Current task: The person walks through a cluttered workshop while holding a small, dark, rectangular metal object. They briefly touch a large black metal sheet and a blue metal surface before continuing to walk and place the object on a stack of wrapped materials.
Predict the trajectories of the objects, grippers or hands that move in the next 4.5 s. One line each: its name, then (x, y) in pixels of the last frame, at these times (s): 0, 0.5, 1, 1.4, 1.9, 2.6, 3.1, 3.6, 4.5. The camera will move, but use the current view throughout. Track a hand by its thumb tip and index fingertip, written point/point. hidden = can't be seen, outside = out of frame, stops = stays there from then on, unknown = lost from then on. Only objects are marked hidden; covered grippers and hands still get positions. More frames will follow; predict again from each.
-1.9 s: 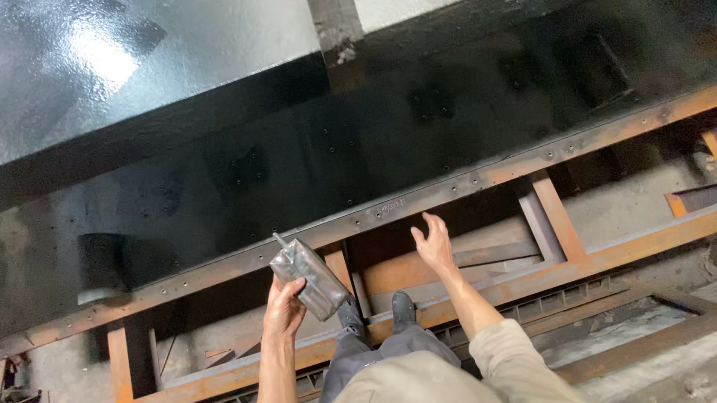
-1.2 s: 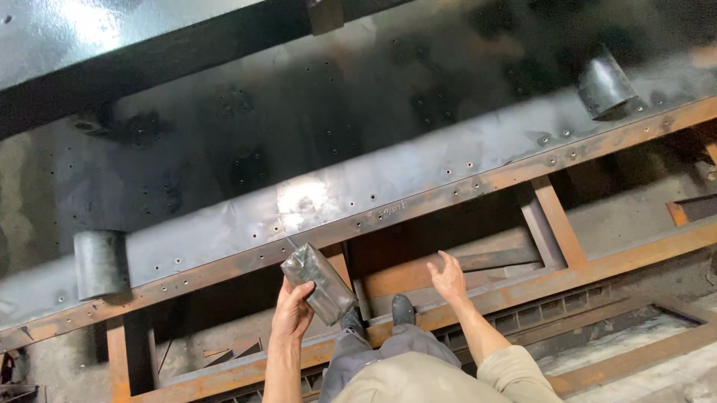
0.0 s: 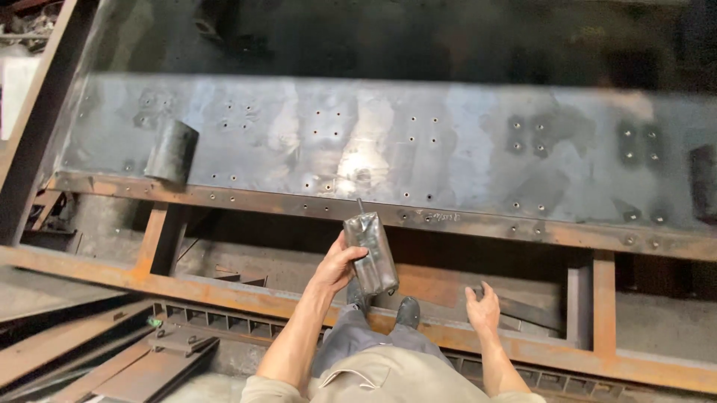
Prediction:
plastic-wrapped dark remote control with antenna: (371, 253) (368, 252) (367, 253) (368, 254) (368, 256) (373, 258) (378, 258) (358, 258) (337, 271)
left hand: (364, 251)/(364, 227) (360, 251)/(362, 229) (361, 251)/(362, 229) (360, 252)/(361, 230) (361, 253)/(361, 233) (365, 254)/(363, 231) (373, 253)/(372, 230) (354, 255)/(354, 234) (328, 266)/(326, 247)
right hand: (468, 288)/(486, 280) (462, 281)/(479, 273) (460, 285)/(478, 277) (458, 282)/(476, 274) (458, 283)/(475, 275) (459, 284)/(475, 275) (457, 249)/(473, 235) (417, 192)/(430, 171) (387, 180)/(401, 160)

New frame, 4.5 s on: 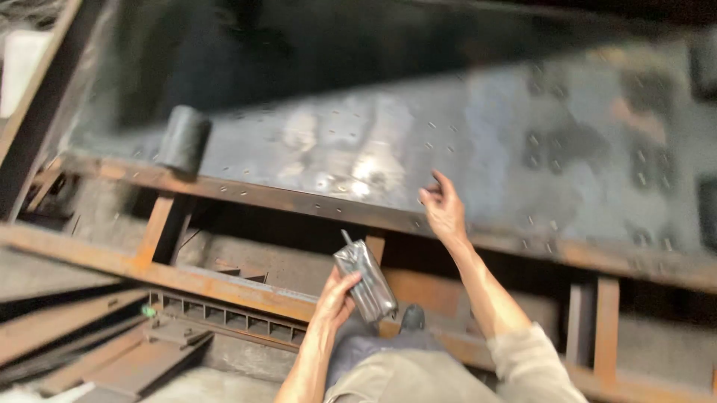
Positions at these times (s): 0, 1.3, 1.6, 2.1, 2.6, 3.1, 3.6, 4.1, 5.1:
plastic-wrapped dark remote control with antenna: (365, 281) (257, 278) (197, 290) (18, 245) outside outside outside outside outside
large glossy black metal panel with lifting lug: hidden hidden hidden hidden (76, 39) (74, 4) (153, 138) (117, 76) (98, 63)
left hand: (357, 276)/(354, 255) (238, 276)/(239, 268) (178, 287)/(179, 279) (7, 243)/(6, 234) outside outside outside outside outside
right hand: (422, 192)/(436, 172) (321, 128)/(326, 112) (245, 113)/(244, 93) unknown

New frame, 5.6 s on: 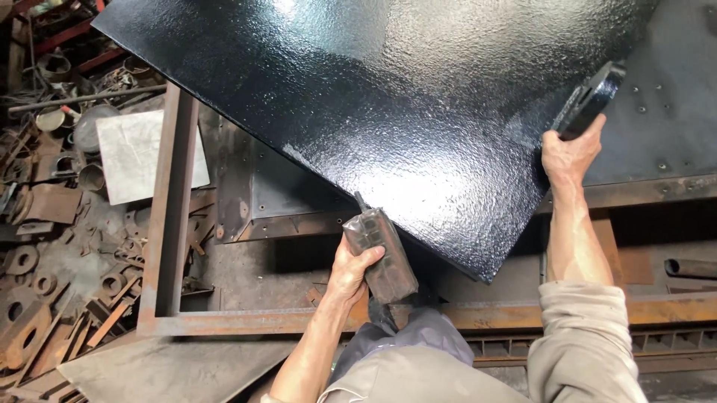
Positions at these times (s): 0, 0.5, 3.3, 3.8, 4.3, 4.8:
plastic-wrapped dark remote control with antenna: (380, 255) (384, 240) (478, 288) (457, 298) (423, 315) (307, 332)
large glossy black metal panel with lifting lug: (387, 95) (383, 112) hidden hidden (510, 55) hidden
left hand: (382, 249)/(373, 220) (385, 234)/(376, 205) (472, 290)/(463, 249) (449, 302)/(430, 265) (414, 320)/(392, 286) (300, 340)/(284, 314)

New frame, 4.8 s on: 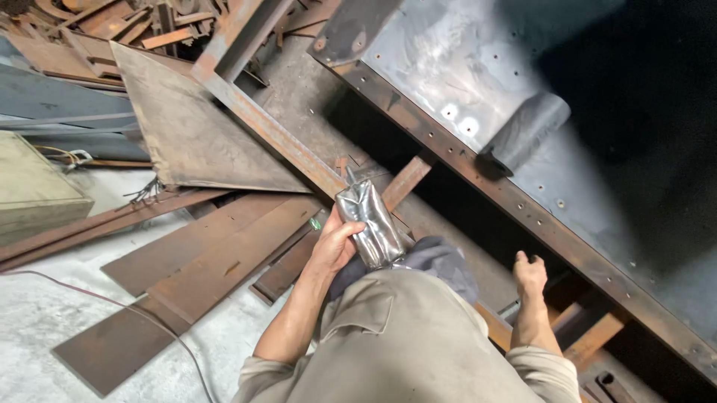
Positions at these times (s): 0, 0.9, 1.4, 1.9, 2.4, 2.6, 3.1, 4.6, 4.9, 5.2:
plastic-wrapped dark remote control with antenna: (371, 224) (248, 158) (106, 85) outside outside outside outside outside outside outside
left hand: (363, 227)/(360, 192) (236, 162)/(226, 151) (96, 86)/(88, 73) outside outside outside outside outside outside outside
right hand: (521, 251)/(538, 255) (414, 93)/(429, 86) (272, 51)/(289, 43) (303, 69)/(315, 69) outside outside outside outside outside outside

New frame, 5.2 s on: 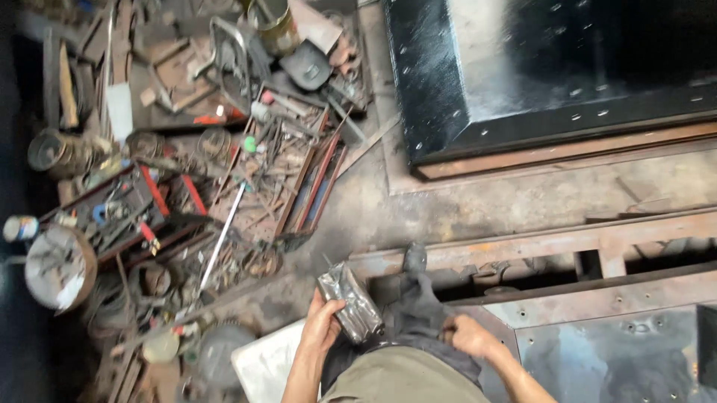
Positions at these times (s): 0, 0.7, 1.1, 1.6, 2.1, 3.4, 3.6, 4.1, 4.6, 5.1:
plastic-wrapped dark remote control with antenna: (351, 303) (395, 219) (397, 170) (357, 147) (390, 64) outside outside outside outside outside
left hand: (342, 303)/(336, 275) (392, 220)/(384, 200) (394, 163)/(396, 146) (352, 146)/(354, 133) (384, 58)/(383, 43) outside outside outside outside outside
right hand: (445, 334)/(443, 329) (460, 196)/(467, 180) (428, 162)/(437, 137) (426, 155)/(439, 136) (420, 64)/(438, 46) (434, 6)/outside outside outside outside outside

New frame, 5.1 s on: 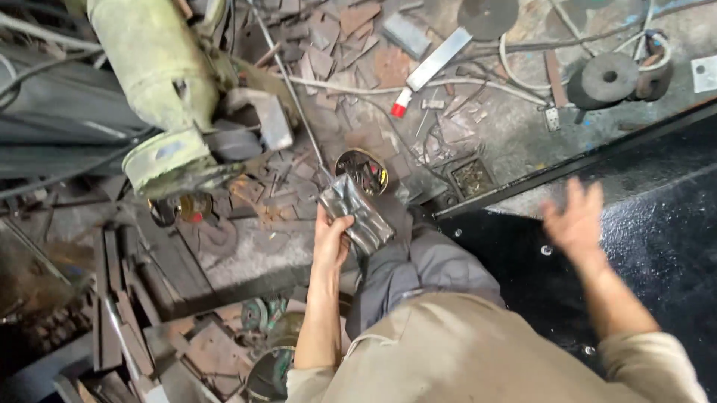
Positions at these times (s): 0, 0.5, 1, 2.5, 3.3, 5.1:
plastic-wrapped dark remote control with antenna: (356, 214) (375, 187) (350, 129) outside outside outside
left hand: (349, 218)/(338, 191) (365, 189)/(359, 161) (341, 131)/(336, 105) outside outside outside
right hand: (540, 202)/(573, 177) (675, 108)/outside (562, 57)/(604, 42) outside outside unknown

